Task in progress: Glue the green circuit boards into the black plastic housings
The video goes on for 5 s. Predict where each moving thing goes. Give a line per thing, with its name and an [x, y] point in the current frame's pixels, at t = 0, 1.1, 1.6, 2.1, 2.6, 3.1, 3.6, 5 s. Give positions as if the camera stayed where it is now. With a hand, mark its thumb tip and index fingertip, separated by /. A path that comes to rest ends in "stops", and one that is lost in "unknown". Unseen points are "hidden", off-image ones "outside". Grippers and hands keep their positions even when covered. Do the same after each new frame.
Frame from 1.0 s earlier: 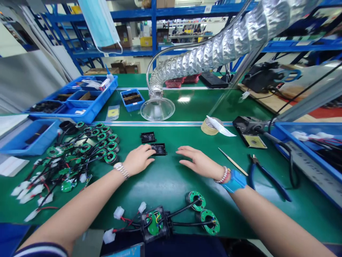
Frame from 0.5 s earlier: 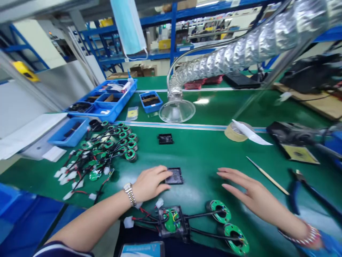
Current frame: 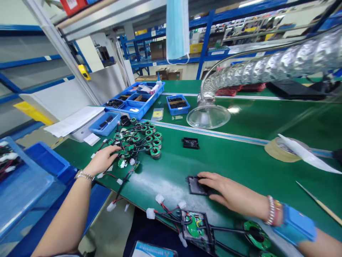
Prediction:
green circuit board with cable and ring: [119, 152] [122, 119] [200, 180] [209, 174] [211, 173] [210, 176] [210, 176] [213, 177]
white glue tube: [307, 155] [307, 155] [307, 155] [307, 155] [333, 158] [288, 194] [284, 194] [288, 209]
left hand: [120, 152]/[123, 148] [123, 123]/[121, 132] [198, 184]/[191, 187] [205, 175]/[197, 182] [206, 174]/[200, 183] [205, 176]/[200, 185] [204, 177]/[200, 186] [206, 179]/[206, 190]
right hand: [211, 193]/[198, 183] [172, 141]/[168, 129] [256, 201]/[250, 192] [310, 156]/[294, 165] outside/[329, 153] [289, 186]/[262, 177] [285, 187]/[258, 178] [282, 198]/[254, 185]

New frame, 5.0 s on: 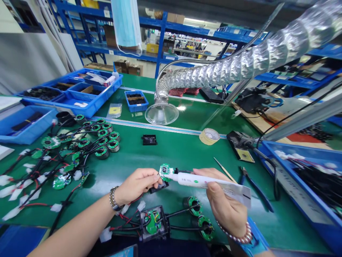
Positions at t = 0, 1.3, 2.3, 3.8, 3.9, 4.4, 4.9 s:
green circuit board with cable and ring: [166, 171] [165, 171] [162, 177] [158, 181] stops
white glue tube: [211, 185] [214, 191] [219, 137] stops
left hand: [161, 175]/[161, 184] [160, 175]/[159, 184] [149, 175]/[159, 179] [155, 190]/[156, 182] stops
right hand: [208, 179]/[193, 172] [209, 187]/[197, 178] [175, 178]/[173, 180] [173, 182]/[172, 185] [171, 182]/[172, 185] [169, 180]/[171, 183] [171, 179]/[169, 181]

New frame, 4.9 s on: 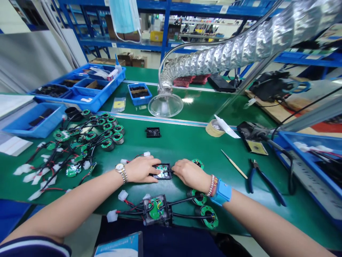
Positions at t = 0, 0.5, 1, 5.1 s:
left hand: [157, 179]/[160, 172] [154, 181]/[159, 172] [147, 160]/[146, 163] unknown
right hand: [175, 170]/[173, 171] [166, 176]/[164, 175] [166, 178]/[165, 177] outside

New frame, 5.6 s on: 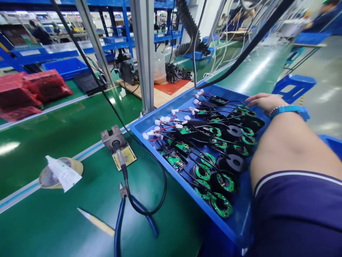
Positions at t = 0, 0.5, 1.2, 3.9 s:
right hand: [247, 102]/[247, 101] [311, 56]/[308, 75] outside unknown

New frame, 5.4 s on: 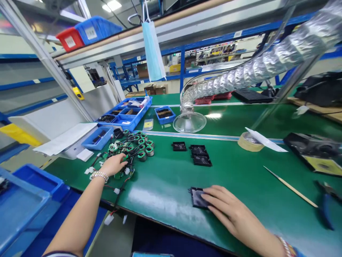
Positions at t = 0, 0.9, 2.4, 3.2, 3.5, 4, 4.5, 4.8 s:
white glue tube: [266, 141] [266, 141] [266, 141] [303, 171] [280, 210] [273, 209] [270, 210] [274, 216]
black plastic housing: [200, 198] [204, 204] stops
green circuit board with cable and ring: hidden [126, 158] [207, 190] [206, 188] [207, 190] stops
left hand: [127, 159]/[127, 157] [119, 152]/[122, 150] [200, 189]/[197, 195] [201, 189]/[196, 193] [200, 190]/[197, 195] stops
right hand: [210, 206]/[199, 195] [154, 158]/[150, 155] [247, 151]/[245, 153] [321, 162]/[295, 161] [276, 204]/[253, 188] [269, 204]/[246, 189] [263, 203]/[243, 189] [263, 208]/[242, 192]

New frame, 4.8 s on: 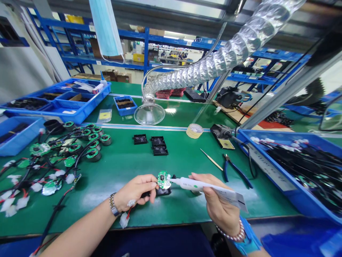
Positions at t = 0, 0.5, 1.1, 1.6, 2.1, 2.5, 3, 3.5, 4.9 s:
white glue tube: [209, 189] [208, 196] [198, 197] [211, 192] [206, 192] [206, 132] [203, 130] stops
green circuit board with cable and ring: [164, 180] [164, 180] [165, 180] [165, 182] [164, 183] [164, 180] [161, 184] [161, 185] [160, 187]
left hand: [158, 182]/[156, 188] [158, 183]/[156, 188] [159, 185]/[156, 189] [159, 185]/[156, 190] [159, 184]/[157, 191] [158, 181]/[156, 183] [151, 180]/[158, 185] [149, 184]/[157, 183] [157, 196]/[157, 185]
right hand: [203, 185]/[191, 175] [202, 194]/[189, 184] [193, 194]/[181, 185] [206, 188]/[193, 178] [200, 190]/[189, 183] [207, 127]/[207, 128] [176, 179]/[172, 178] [176, 185]/[174, 188] [168, 194]/[163, 186]

